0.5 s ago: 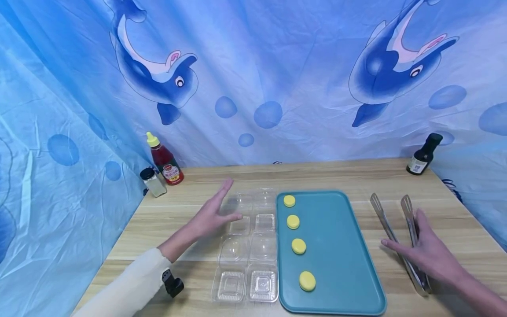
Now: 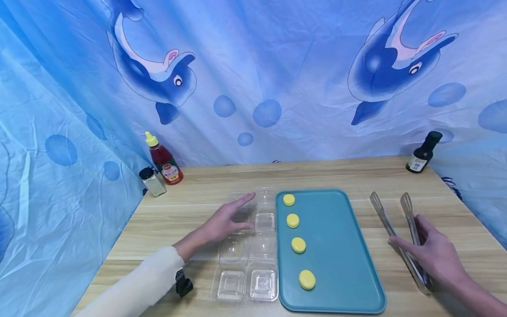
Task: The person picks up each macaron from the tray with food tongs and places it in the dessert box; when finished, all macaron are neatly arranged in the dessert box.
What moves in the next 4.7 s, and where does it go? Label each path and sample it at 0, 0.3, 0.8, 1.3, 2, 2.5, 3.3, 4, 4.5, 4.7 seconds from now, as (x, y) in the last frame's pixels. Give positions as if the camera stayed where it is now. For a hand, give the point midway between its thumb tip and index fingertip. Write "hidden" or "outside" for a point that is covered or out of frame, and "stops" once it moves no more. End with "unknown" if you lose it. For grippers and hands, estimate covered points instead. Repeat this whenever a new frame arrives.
metal food tongs: (404, 242) (406, 240) (407, 233) (393, 217) (341, 209) (322, 210) (316, 208) (315, 206) (303, 217) (299, 220)
yellow macaron: (289, 200) (289, 200) (289, 200) (289, 200) (289, 200) (289, 200) (288, 199) (287, 197) (273, 210) (269, 214)
left hand: (249, 211) (254, 215) (258, 218) stops
right hand: (406, 224) (407, 224) (407, 226) (392, 218) (343, 214) (323, 213) (316, 212) (316, 210) (303, 221) (299, 223)

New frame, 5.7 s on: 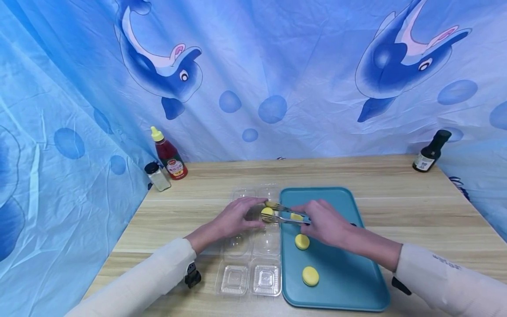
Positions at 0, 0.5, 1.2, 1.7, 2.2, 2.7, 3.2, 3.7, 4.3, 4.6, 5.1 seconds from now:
metal food tongs: (297, 217) (297, 216) (296, 215) (301, 214) (298, 214) (298, 214) (298, 214) (305, 211) (317, 205) (323, 205) (325, 208)
left hand: (261, 214) (261, 214) (261, 214) (262, 214) (262, 215) (262, 214) (262, 214) (262, 215) (262, 213) (251, 207) (230, 210)
right hand: (294, 219) (293, 219) (291, 218) (294, 216) (292, 216) (289, 217) (291, 217) (299, 213) (313, 209) (323, 211) (329, 214)

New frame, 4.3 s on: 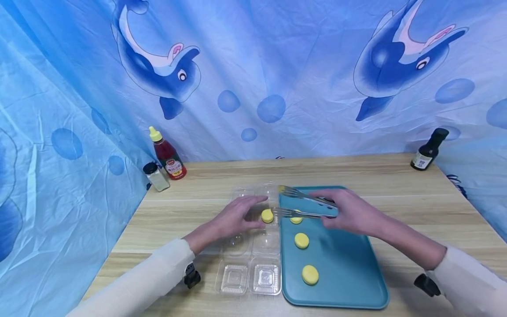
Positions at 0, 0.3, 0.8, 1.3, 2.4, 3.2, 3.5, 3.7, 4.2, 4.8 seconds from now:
metal food tongs: (316, 204) (321, 204) (324, 207) (327, 216) (326, 218) (326, 213) (318, 209) (309, 207) (282, 210) (269, 213)
yellow macaron: (296, 217) (296, 217) (296, 217) (296, 217) (296, 216) (295, 212) (287, 207) (279, 206) (252, 211) (239, 215)
left hand: (261, 213) (250, 207) (229, 210) (230, 216) stops
right hand: (312, 209) (322, 210) (328, 213) (331, 221) (331, 224) (333, 220) (324, 214) (314, 212) (284, 214) (266, 215)

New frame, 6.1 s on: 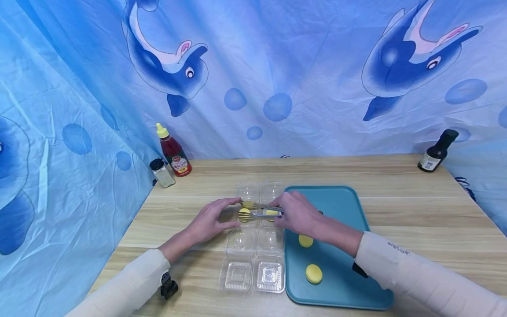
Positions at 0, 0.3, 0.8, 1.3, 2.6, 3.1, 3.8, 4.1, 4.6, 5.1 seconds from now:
metal food tongs: (273, 212) (274, 211) (273, 211) (274, 211) (309, 202) (333, 225) (341, 240) stops
right hand: (269, 214) (268, 214) (268, 214) (267, 215) (313, 207) (339, 232) (345, 246) stops

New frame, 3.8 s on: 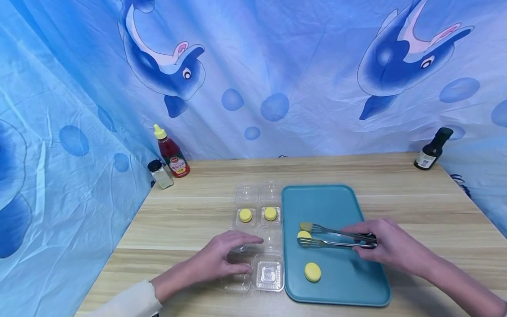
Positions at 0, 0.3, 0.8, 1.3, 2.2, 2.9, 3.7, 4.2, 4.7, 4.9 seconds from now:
metal food tongs: (338, 238) (338, 238) (339, 239) (339, 237) (323, 252) (311, 267) stops
yellow macaron: (304, 238) (304, 238) (305, 238) (304, 236) (282, 254) (270, 269) stops
left hand: (253, 260) (256, 270) (257, 276) stops
right hand: (343, 244) (345, 245) (347, 244) (346, 243) (326, 259) (311, 272) stops

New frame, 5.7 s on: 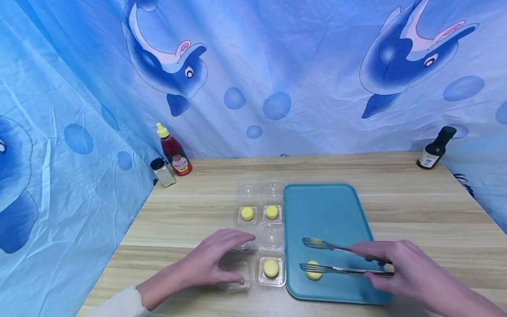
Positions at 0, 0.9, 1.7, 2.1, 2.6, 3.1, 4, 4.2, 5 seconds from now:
metal food tongs: (349, 261) (354, 270) (354, 269) (354, 267) (343, 262) (315, 261) (279, 260) (277, 260) (275, 260)
yellow macaron: (314, 269) (314, 269) (314, 268) (313, 265) (300, 262) (272, 265) (240, 266) (238, 268) (236, 267)
left hand: (245, 262) (225, 276) (227, 272) stops
right hand: (354, 268) (361, 279) (360, 278) (360, 275) (347, 268) (316, 265) (279, 261) (276, 261) (270, 263)

